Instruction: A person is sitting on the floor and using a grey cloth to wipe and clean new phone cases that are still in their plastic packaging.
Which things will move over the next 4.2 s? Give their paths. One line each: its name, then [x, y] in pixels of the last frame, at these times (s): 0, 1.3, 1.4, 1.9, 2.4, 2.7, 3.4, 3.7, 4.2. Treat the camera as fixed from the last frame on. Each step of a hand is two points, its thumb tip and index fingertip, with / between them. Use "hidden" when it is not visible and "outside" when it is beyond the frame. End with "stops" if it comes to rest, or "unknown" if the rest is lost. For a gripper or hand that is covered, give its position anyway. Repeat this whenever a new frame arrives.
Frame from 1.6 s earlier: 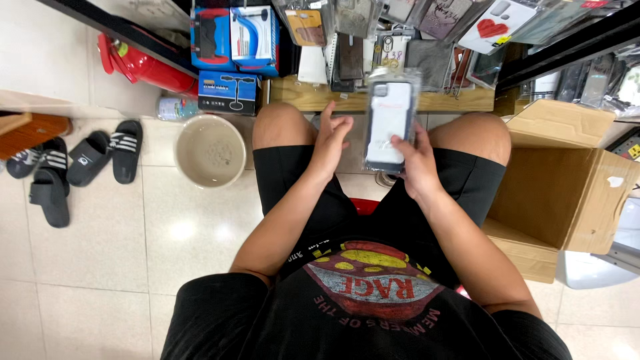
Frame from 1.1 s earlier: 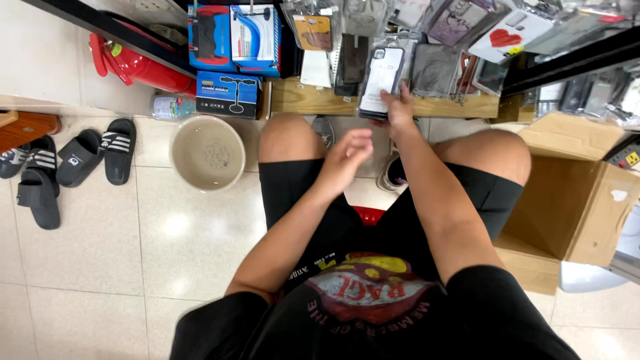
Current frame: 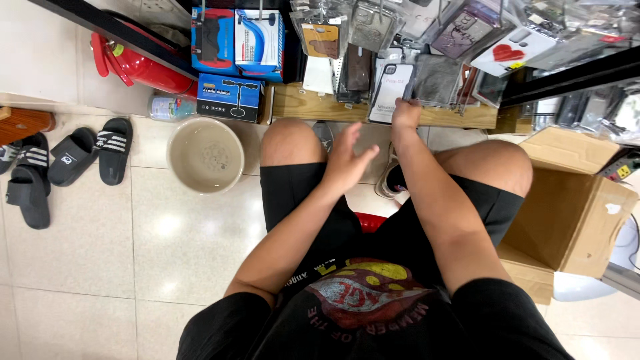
Poco C3 phone case in plastic wrap: [391, 93] [386, 122] [383, 123] [369, 130] [390, 137] [385, 136] [385, 134] [382, 143] [374, 140]
left hand: [383, 151]/[365, 126] [368, 135]/[369, 120] [366, 133]/[368, 118] [357, 132]/[365, 119] [381, 170]/[383, 141] [379, 170]/[380, 139] [365, 143]/[363, 129] [363, 138]/[359, 112] [363, 143]/[359, 124]
right hand: [397, 97]/[404, 100] [393, 145]/[401, 135] [392, 148]/[399, 137] [385, 179]/[384, 157] [400, 141]/[391, 134] [391, 144]/[382, 139] [401, 146]/[406, 136] [402, 146]/[401, 125] [403, 143]/[407, 119]

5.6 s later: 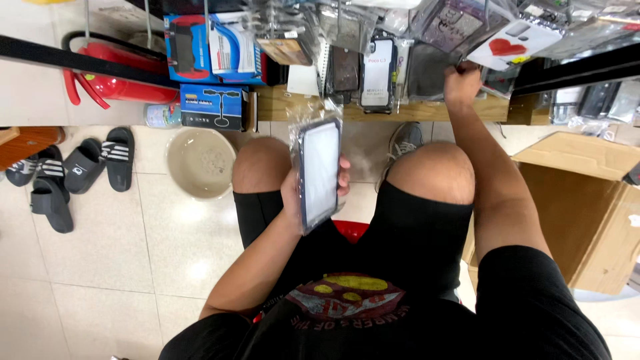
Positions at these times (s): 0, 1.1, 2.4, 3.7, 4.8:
Poco C3 phone case in plastic wrap: [319, 172] [355, 248] [344, 302] [312, 247] [327, 234]
grey cloth: [432, 73] [402, 296] [365, 331] [387, 351] [321, 346]
left hand: [305, 163]/[342, 151] [345, 237]/[350, 212] [339, 301]/[369, 274] [290, 252]/[284, 199] [314, 252]/[310, 186]
right hand: [451, 75]/[454, 71] [410, 283]/[423, 265] [352, 317]/[348, 301] [433, 338]/[410, 295] outside/[299, 326]

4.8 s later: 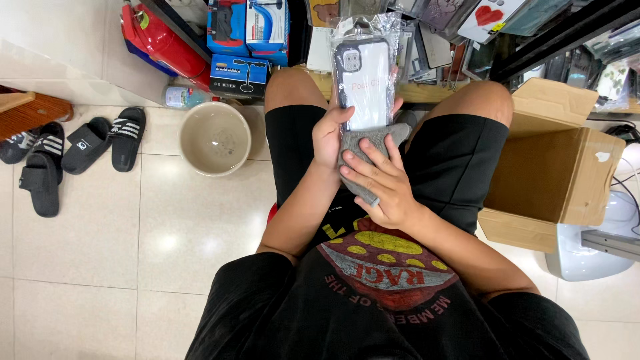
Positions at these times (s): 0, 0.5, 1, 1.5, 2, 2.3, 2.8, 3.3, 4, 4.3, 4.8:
Poco C3 phone case in plastic wrap: [365, 96] [383, 123] [376, 119] [355, 104] [394, 130] [388, 130] [382, 148] [384, 138] [387, 138] [354, 107] [375, 144]
grey cloth: [370, 157] [414, 79] [448, 100] [400, 126] [447, 95] [463, 91] [426, 88] [455, 87] [442, 97] [441, 107] [385, 87]
left hand: [357, 102]/[352, 59] [355, 120]/[379, 89] [364, 129]/[364, 85] [352, 120]/[335, 77] [395, 139]/[387, 83] [388, 134]/[386, 81] [391, 150]/[397, 94] [385, 137]/[388, 72] [383, 140]/[383, 79] [339, 98]/[331, 82] [328, 97]/[372, 82]
right hand: [356, 198]/[342, 167] [372, 134]/[373, 86] [477, 106]/[483, 59] [396, 138]/[400, 106] [460, 79]/[456, 42] [490, 97]/[488, 54] [395, 129]/[387, 84] [473, 92]/[463, 62] [451, 80]/[425, 74] [474, 91]/[447, 85] [353, 130]/[350, 90]

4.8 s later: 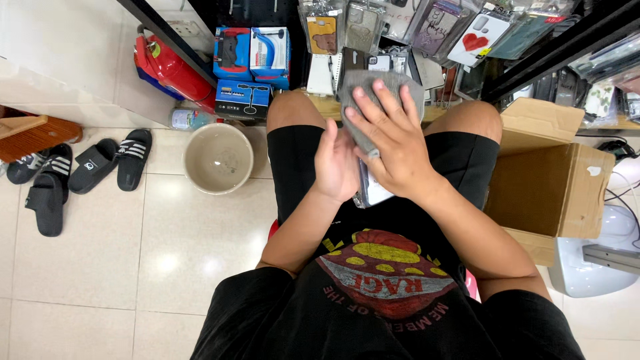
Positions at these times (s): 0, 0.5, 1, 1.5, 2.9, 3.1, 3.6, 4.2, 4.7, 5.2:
Poco C3 phone case in plastic wrap: [372, 160] [365, 126] [357, 115] [372, 120] [352, 112] [359, 116] [393, 122] [377, 129] [366, 122] [379, 126]
grey cloth: [380, 108] [376, 169] [424, 156] [438, 117] [418, 153] [405, 156] [394, 137] [467, 96] [380, 156] [443, 101]
left hand: [327, 117]/[367, 103] [358, 121]/[359, 115] [352, 118]/[336, 83] [387, 135]/[385, 122] [323, 114]/[357, 83] [332, 124]/[363, 92] [347, 138]/[392, 124] [356, 143]/[379, 99] [339, 134]/[365, 110] [357, 129]/[383, 114]
right hand: [351, 147]/[348, 110] [364, 204]/[345, 184] [448, 149]/[429, 152] [435, 132]/[451, 97] [442, 147]/[430, 128] [418, 185]/[419, 152] [352, 187]/[342, 149] [521, 99]/[500, 79] [369, 199]/[360, 159] [426, 120]/[417, 83]

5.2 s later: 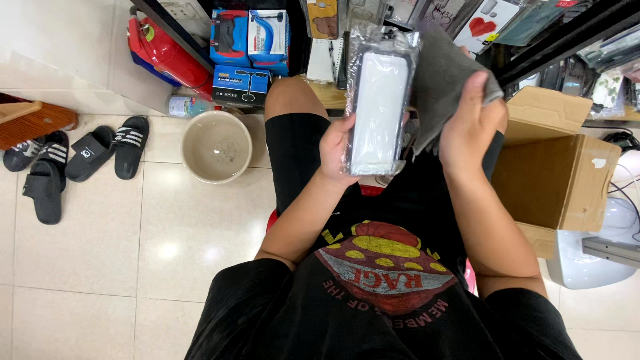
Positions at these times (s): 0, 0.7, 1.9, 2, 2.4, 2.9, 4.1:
Poco C3 phone case in plastic wrap: [379, 112] [384, 130] [385, 146] [389, 144] [391, 146] [385, 153] [334, 102]
grey cloth: [447, 85] [407, 101] [412, 118] [420, 119] [446, 97] [417, 113] [434, 137]
left hand: [356, 115]/[384, 100] [343, 119]/[394, 112] [389, 151]/[400, 139] [390, 151]/[404, 118] [385, 143]/[394, 85] [388, 149]/[397, 99] [321, 106]/[294, 82]
right hand: [428, 106]/[420, 66] [367, 146]/[361, 102] [413, 128]/[401, 89] [431, 111]/[417, 81] [470, 112]/[458, 81] [416, 111]/[416, 78] [474, 135]/[463, 131]

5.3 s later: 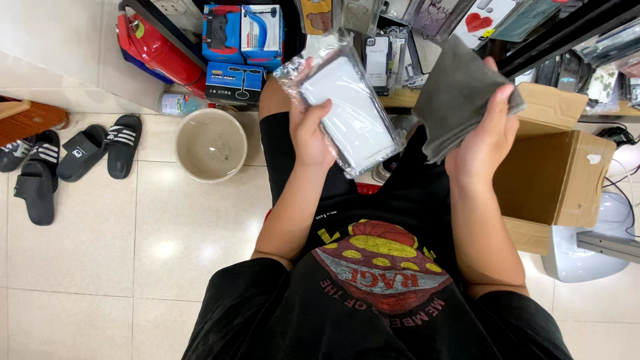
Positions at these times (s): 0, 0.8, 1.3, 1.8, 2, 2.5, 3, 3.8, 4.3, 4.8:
Poco C3 phone case in plastic wrap: [347, 112] [331, 105] [370, 112] [381, 155] [370, 133] [371, 98] [379, 101] [364, 101] [207, 54] [244, 90]
grey cloth: [460, 97] [396, 155] [374, 146] [407, 94] [449, 78] [418, 108] [416, 120] [415, 111] [404, 105] [402, 108]
left hand: [334, 104]/[317, 64] [297, 98]/[318, 60] [344, 107]/[372, 84] [382, 124]/[405, 100] [372, 117]/[390, 88] [365, 110]/[343, 73] [370, 116]/[355, 84] [351, 92]/[341, 73] [185, 48]/[166, 40] [235, 85]/[231, 76]
right hand: [507, 95]/[492, 68] [412, 135]/[398, 133] [350, 192]/[339, 154] [406, 89]/[398, 63] [491, 76]/[465, 46] [442, 91]/[424, 93] [433, 92]/[417, 99] [437, 88]/[414, 92] [421, 94]/[409, 88] [419, 92]/[411, 92]

